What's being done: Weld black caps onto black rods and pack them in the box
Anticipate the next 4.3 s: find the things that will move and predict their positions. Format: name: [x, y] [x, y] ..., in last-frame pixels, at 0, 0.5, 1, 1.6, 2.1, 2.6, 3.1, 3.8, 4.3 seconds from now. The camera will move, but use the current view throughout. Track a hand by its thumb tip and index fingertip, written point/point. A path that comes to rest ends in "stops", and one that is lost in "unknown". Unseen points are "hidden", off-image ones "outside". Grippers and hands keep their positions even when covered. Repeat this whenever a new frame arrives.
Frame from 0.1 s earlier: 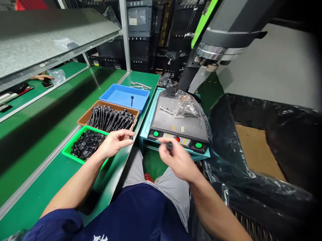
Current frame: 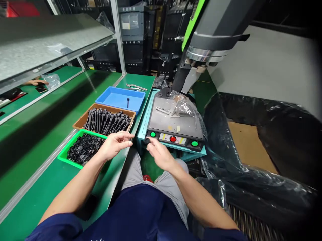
black plastic rod: [147, 142] [143, 150] [146, 150] [158, 148] [175, 141] [178, 113] [177, 104] stops
round black cap: [131, 139] [142, 147] [145, 147] [158, 137] [180, 128] [185, 105] [180, 97] stops
clear plastic film: [182, 105] [182, 105] [182, 105] [182, 105] [182, 105] [181, 99] [179, 97] [180, 98] [188, 97]
left hand: [133, 143]/[134, 137] [143, 151]/[144, 145] [147, 151]/[146, 145] [159, 141]/[162, 137] [171, 113]/[168, 112] [179, 95]/[175, 96] [179, 89]/[176, 89] [177, 93]/[174, 93] [176, 94]/[173, 90]
right hand: [148, 145]/[145, 141] [147, 150]/[146, 157] [149, 151]/[147, 152] [162, 141]/[158, 141] [180, 128]/[181, 127] [185, 104]/[185, 100] [181, 96]/[181, 94] [183, 98]/[184, 94] [215, 93]/[206, 92]

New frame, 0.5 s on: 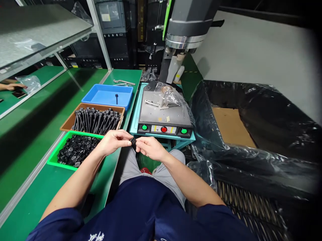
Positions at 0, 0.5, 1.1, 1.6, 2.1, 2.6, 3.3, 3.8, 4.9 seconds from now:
black plastic rod: [135, 144] [137, 143] [149, 140] [165, 131] [166, 105] [164, 96] stops
round black cap: [133, 141] [136, 140] [148, 129] [168, 119] [171, 96] [166, 88] stops
clear plastic film: [169, 96] [169, 96] [169, 96] [169, 96] [167, 90] [165, 86] [166, 86] [174, 85] [176, 88]
left hand: [132, 144]/[133, 139] [136, 143]/[135, 138] [147, 133]/[150, 129] [157, 105]/[156, 105] [164, 86]/[160, 88] [163, 80]/[161, 81] [162, 85]/[159, 85] [162, 86]/[159, 82] [162, 89]/[157, 89]
right hand: [136, 143]/[136, 150] [138, 143]/[137, 145] [150, 132]/[147, 133] [168, 118]/[169, 117] [170, 95]/[171, 91] [167, 88]/[166, 86] [168, 90]/[169, 85] [197, 81]/[189, 81] [184, 97]/[185, 96]

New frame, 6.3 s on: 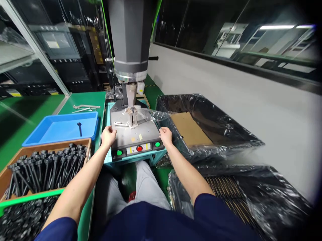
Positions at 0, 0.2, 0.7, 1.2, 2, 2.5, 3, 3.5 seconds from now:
black plastic rod: [133, 118] [133, 118] [133, 118] [133, 118] [133, 118] [132, 118] [135, 118] [133, 136]
round black cap: [133, 111] [133, 111] hidden hidden hidden [132, 111] [137, 112] [135, 134]
clear plastic film: [144, 114] [144, 114] [144, 114] [144, 114] [144, 114] [132, 112] [130, 116] [138, 119]
left hand: [116, 131]/[112, 127] [118, 148]/[111, 140] [117, 152]/[111, 143] [117, 152]/[112, 142] [122, 122]/[121, 124] [127, 111]/[125, 111] [127, 115]/[125, 114] [123, 126]/[121, 123]
right hand: [159, 130]/[161, 129] [158, 146]/[161, 139] [158, 146]/[161, 138] [157, 146]/[161, 138] [143, 130]/[141, 128] [134, 112]/[134, 108] [133, 114]/[136, 112] [129, 141]/[131, 132]

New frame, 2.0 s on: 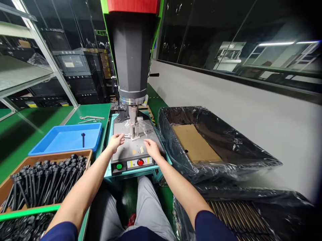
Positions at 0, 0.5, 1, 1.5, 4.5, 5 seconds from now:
black plastic rod: [134, 131] [134, 129] [136, 130] [133, 149] hidden hidden
round black cap: hidden [135, 122] [139, 123] [135, 147] hidden hidden
clear plastic film: [141, 127] [133, 124] [132, 127] [140, 129] stops
left hand: [124, 133]/[123, 135] [130, 122]/[127, 123] [129, 127]/[127, 125] [124, 137]/[122, 135] outside [15, 235]/[10, 239]
right hand: [145, 142]/[143, 140] [136, 123]/[136, 119] [135, 125]/[138, 124] [129, 153]/[132, 144] unknown

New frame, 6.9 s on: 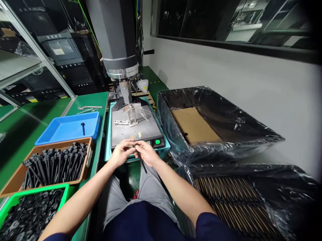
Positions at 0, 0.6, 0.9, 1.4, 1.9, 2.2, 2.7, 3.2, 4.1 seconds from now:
clear plastic film: [136, 112] [130, 114] [129, 114] [129, 113] [130, 113] [136, 106] [138, 112] stops
black plastic rod: [142, 161] [134, 115] [132, 114] stops
round black cap: [136, 145] [134, 108] [130, 106] stops
left hand: [136, 149]/[135, 144] [126, 111]/[125, 113] [125, 111]/[123, 110] [124, 109]/[121, 109] [125, 110]/[123, 108] [127, 111]/[120, 106] [132, 119]/[124, 113] [134, 122]/[127, 117] [127, 130]/[123, 129]
right hand: [136, 145]/[134, 143] [133, 111]/[132, 107] [130, 108]/[130, 106] [128, 107]/[128, 106] [131, 108]/[132, 106] [144, 97]/[144, 97] [148, 109]/[149, 109] [148, 111]/[149, 111] [156, 126]/[156, 128]

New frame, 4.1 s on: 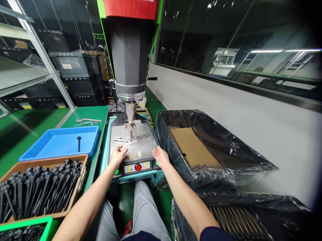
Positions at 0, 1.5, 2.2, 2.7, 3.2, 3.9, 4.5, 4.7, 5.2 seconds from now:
clear plastic film: [138, 129] [138, 129] [138, 129] [135, 132] [134, 130] [131, 135] stops
black plastic rod: [131, 133] [131, 133] [131, 133] [131, 133] [132, 132] [129, 145] [125, 163] [123, 167] [108, 167]
round black cap: [131, 125] [131, 125] [131, 125] [131, 125] [132, 124] [136, 148] [124, 168] [122, 171] [104, 169]
left hand: [128, 148]/[123, 146] [113, 173]/[108, 166] [132, 137]/[128, 135] [134, 133]/[132, 133] [128, 127]/[124, 123] [122, 145]/[119, 140] [126, 165]/[127, 161] [123, 168]/[126, 166] [107, 176]/[109, 174]
right hand: [157, 146]/[156, 148] [158, 163]/[161, 162] [137, 151]/[138, 150] [137, 135]/[137, 130] [130, 125]/[130, 123] [132, 151]/[135, 146] [119, 170]/[126, 163] [116, 173]/[124, 166] [106, 173]/[107, 162]

